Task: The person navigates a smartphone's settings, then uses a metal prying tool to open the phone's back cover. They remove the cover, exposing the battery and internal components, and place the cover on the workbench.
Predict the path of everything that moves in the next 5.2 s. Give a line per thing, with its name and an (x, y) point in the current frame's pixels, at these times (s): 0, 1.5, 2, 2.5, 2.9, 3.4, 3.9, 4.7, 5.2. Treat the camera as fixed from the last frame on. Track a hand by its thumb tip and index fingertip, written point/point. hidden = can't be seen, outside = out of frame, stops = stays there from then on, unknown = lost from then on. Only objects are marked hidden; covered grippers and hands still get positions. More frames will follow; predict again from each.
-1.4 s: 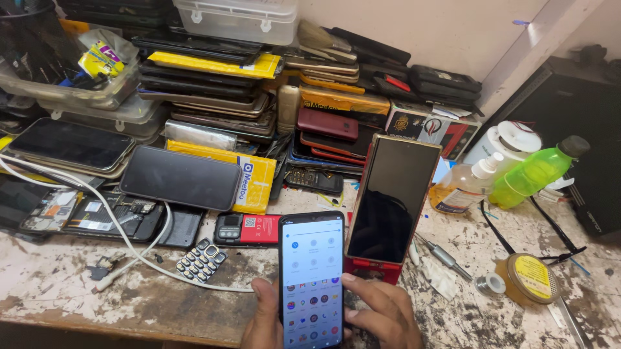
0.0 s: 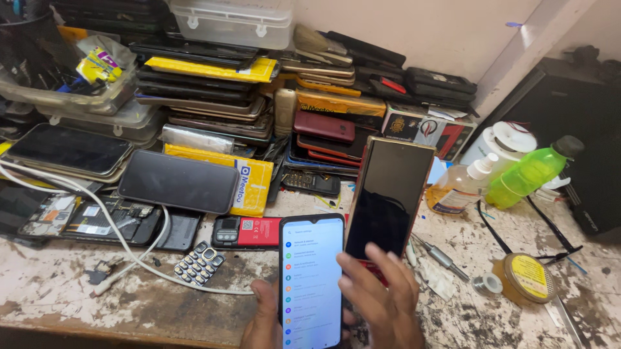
black smartphone with lit screen: (311, 285) (303, 289) (294, 283) (295, 282) (297, 286) (291, 284) (293, 283) (291, 282) (288, 280)
left hand: (250, 279)/(318, 260) (234, 286)/(313, 265) (223, 281)/(302, 258) (227, 279)/(304, 255) (224, 285)/(307, 264) (218, 281)/(304, 254) (222, 279)/(307, 259) (221, 273)/(300, 254) (219, 274)/(298, 250)
right hand: (334, 311)/(347, 281) (321, 334)/(326, 337) (324, 325)/(325, 334) (325, 329)/(323, 332) (338, 314)/(327, 287) (320, 313)/(326, 284) (324, 314)/(329, 286) (312, 307)/(308, 267) (328, 311)/(337, 274)

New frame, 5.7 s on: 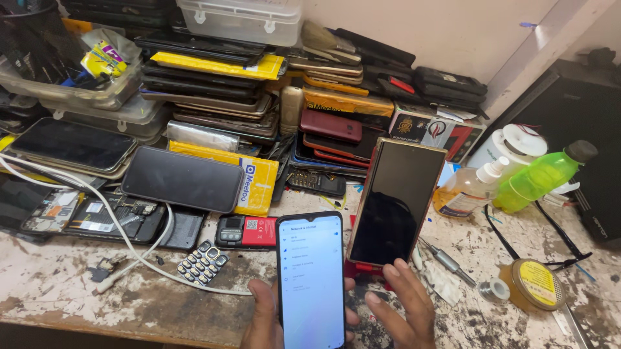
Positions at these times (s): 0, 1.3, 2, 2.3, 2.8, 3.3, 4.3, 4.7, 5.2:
right hand: (362, 319)/(369, 297) (344, 317)/(348, 296) (342, 315)/(341, 298) (340, 317)/(340, 299) (341, 318)/(339, 300) (341, 317)/(338, 298) (342, 317)/(334, 301) (345, 314)/(338, 298) (348, 314)/(342, 294)

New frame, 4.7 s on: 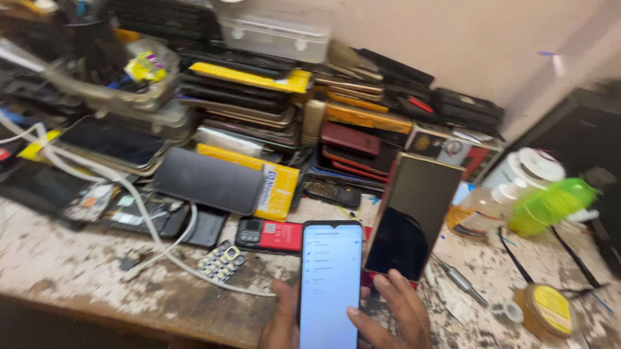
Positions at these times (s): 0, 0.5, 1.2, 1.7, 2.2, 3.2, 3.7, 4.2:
left hand: (271, 279)/(339, 263) (274, 276)/(338, 259) (277, 273)/(340, 252) (275, 273)/(344, 259) (265, 278)/(332, 263) (265, 279)/(335, 263) (263, 278)/(334, 266) (263, 281)/(326, 260)
right hand: (357, 329)/(352, 311) (360, 329)/(357, 308) (369, 303)/(363, 298) (362, 308)/(356, 301) (352, 320)/(349, 306) (352, 323)/(346, 309) (340, 343)/(333, 331) (351, 338)/(349, 311)

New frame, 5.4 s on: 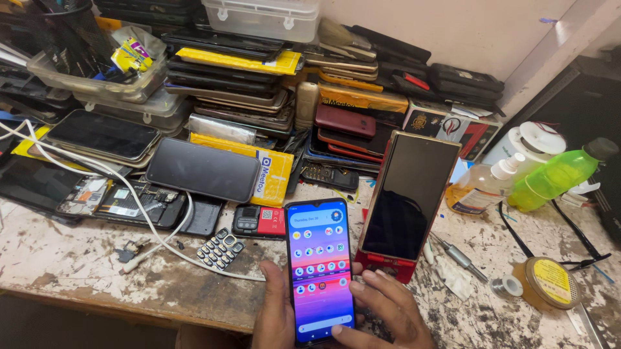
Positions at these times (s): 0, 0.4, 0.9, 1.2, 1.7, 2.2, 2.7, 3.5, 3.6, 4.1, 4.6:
black smartphone with lit screen: (320, 270) (320, 269) (323, 271) (320, 270) (319, 271) (320, 270) (309, 270) (248, 267) (251, 267) (254, 271) (251, 266)
left hand: (258, 263)/(334, 252) (260, 263)/(339, 262) (260, 264)/(339, 258) (259, 263)/(332, 250) (256, 266)/(334, 255) (256, 267)/(333, 249) (245, 275)/(326, 258) (186, 303)/(240, 234) (190, 305)/(244, 234) (195, 306)/(255, 236) (192, 306)/(251, 237)
right hand: (345, 337)/(336, 329) (347, 330)/(336, 312) (352, 306)/(342, 301) (358, 319)/(357, 299) (352, 306)/(350, 308) (366, 311)/(368, 311) (391, 316)/(399, 312) (385, 316)/(383, 297) (383, 315)/(380, 300) (387, 319)/(381, 299) (397, 343)/(393, 332)

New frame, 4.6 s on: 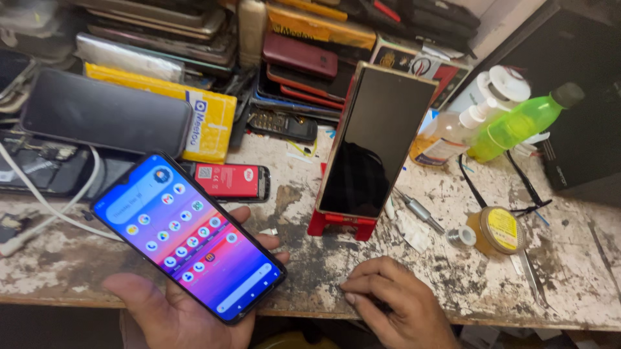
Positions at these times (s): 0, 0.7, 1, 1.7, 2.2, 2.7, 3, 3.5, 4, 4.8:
black smartphone with lit screen: (188, 238) (182, 234) (181, 233) (292, 262) (244, 235) (252, 235) (255, 236) (254, 234) stops
left hand: (103, 297)/(189, 201) (89, 295)/(195, 198) (99, 290)/(202, 200) (114, 285)/(190, 198) (164, 270)/(257, 208) (175, 262)/(284, 216) (175, 258)/(285, 217) (173, 249)/(285, 216) (171, 244)/(282, 214) (170, 243)/(268, 208)
right hand: (356, 300)/(352, 290) (351, 291)/(346, 276) (349, 291)/(343, 276) (370, 282)/(366, 273) (332, 269)/(330, 258) (328, 259)/(327, 247) (333, 257)/(334, 245) (323, 272)/(329, 255) (321, 281)/(328, 251) (318, 284)/(326, 253)

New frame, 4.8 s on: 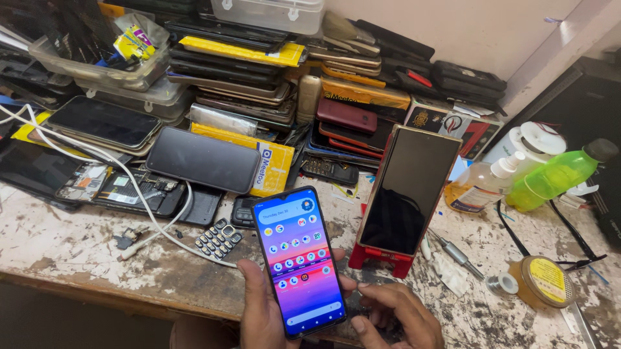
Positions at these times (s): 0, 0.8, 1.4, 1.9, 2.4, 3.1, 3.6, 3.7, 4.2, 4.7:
black smartphone with lit screen: (299, 262) (295, 268) (298, 266) (301, 258) (296, 264) (298, 265) (307, 265) (311, 265) (317, 270) (360, 342)
left hand: (237, 263)/(315, 241) (247, 252)/(306, 238) (246, 253)/(310, 238) (249, 253)/(311, 233) (242, 256)/(307, 234) (246, 259)/(311, 242) (258, 259)/(319, 244) (262, 258)/(327, 244) (274, 254)/(318, 240) (268, 300)/(330, 307)
right hand: (357, 318)/(364, 288) (365, 329)/(362, 298) (360, 333)/(356, 302) (344, 327)/(351, 286) (345, 329)/(349, 299) (349, 326)/(349, 302) (340, 331)/(350, 299) (344, 329)/(354, 298) (360, 327)/(360, 301) (442, 335)/(428, 317)

